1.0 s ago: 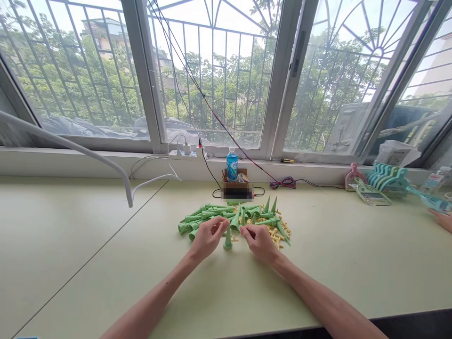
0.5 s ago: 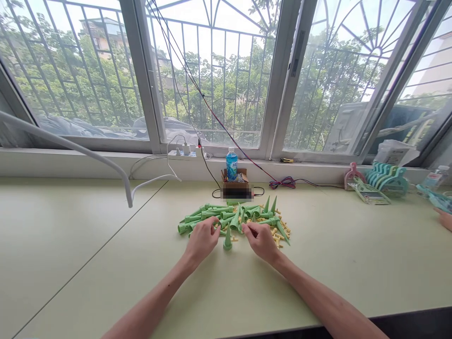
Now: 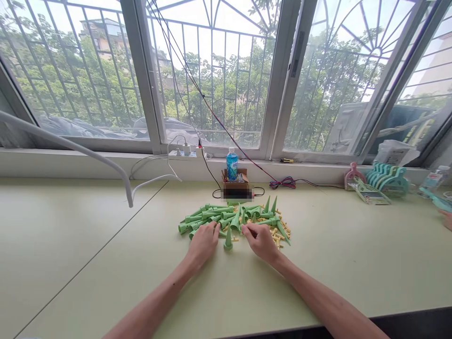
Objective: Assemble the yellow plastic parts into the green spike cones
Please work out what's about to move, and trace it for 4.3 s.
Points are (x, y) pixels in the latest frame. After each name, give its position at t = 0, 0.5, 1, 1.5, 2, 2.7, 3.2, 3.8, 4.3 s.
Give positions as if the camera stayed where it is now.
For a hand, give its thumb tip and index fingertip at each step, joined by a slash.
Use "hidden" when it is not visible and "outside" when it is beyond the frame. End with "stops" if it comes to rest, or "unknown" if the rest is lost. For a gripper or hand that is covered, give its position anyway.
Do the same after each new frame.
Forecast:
small yellow plastic peg: hidden hidden (222, 230) (222, 231) (221, 220) (229, 228) (237, 237) (242, 230) (240, 228)
left hand: (218, 225)/(219, 233) (220, 228)/(219, 234) (221, 229)/(220, 236) (222, 230)/(220, 235) (223, 220)/(221, 224) (226, 234)/(229, 232) (238, 242)/(240, 240) (233, 238)/(228, 230) (232, 234)/(230, 241)
right hand: (243, 227)/(254, 240) (242, 227)/(251, 241) (241, 228)/(251, 242) (240, 229)/(248, 244) (238, 230)/(246, 245) (243, 228)/(239, 242) (240, 235)/(242, 248) (244, 228)/(245, 236) (242, 227)/(242, 231)

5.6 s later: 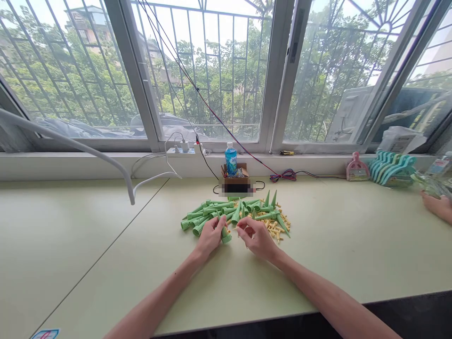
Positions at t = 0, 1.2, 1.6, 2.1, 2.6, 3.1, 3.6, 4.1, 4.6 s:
green spike cone: (225, 234) (225, 240) (227, 243) (227, 242) stops
left hand: (227, 215)/(226, 228) (230, 221)/(229, 230) (234, 226)/(235, 234) stops

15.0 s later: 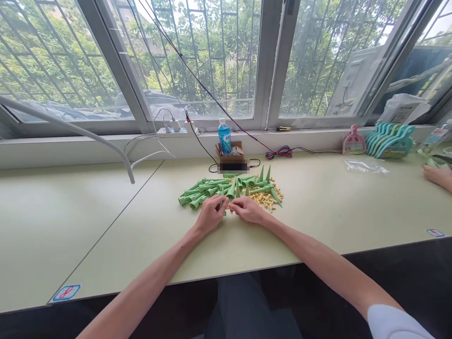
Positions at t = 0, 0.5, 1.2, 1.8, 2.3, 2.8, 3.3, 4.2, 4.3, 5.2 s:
green spike cone: (225, 211) (224, 211) (224, 211) (229, 203) (235, 207) (246, 194) stops
left hand: (228, 200)/(226, 210) (228, 200)/(225, 210) (228, 201)/(227, 209) (233, 207)/(230, 190) (235, 209)/(231, 192) (231, 203)/(232, 203) (232, 204)/(232, 208) (232, 205)/(229, 215) stops
right hand: (230, 206)/(234, 214) (228, 208)/(233, 210) (228, 208)/(232, 212) (231, 199)/(233, 203) (237, 198)/(243, 204) (259, 179)/(262, 188) (256, 178)/(256, 184) (249, 186)/(247, 188) (249, 186)/(247, 188) (250, 184)/(256, 192)

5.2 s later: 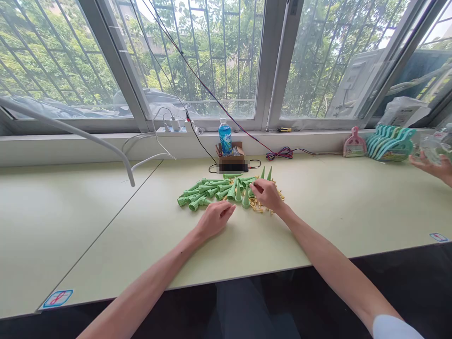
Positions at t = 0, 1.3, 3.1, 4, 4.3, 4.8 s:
green spike cone: (232, 176) (232, 176) (232, 174) (227, 172) (228, 176) (226, 197)
left hand: (233, 207)/(227, 219) (226, 203)/(226, 204) (232, 173)/(230, 169) (222, 175)/(223, 178) (222, 180)/(224, 179) (223, 206)/(222, 203)
right hand: (251, 185)/(256, 194) (231, 208)/(229, 211) (227, 216)/(223, 217) (228, 216)/(224, 217) stops

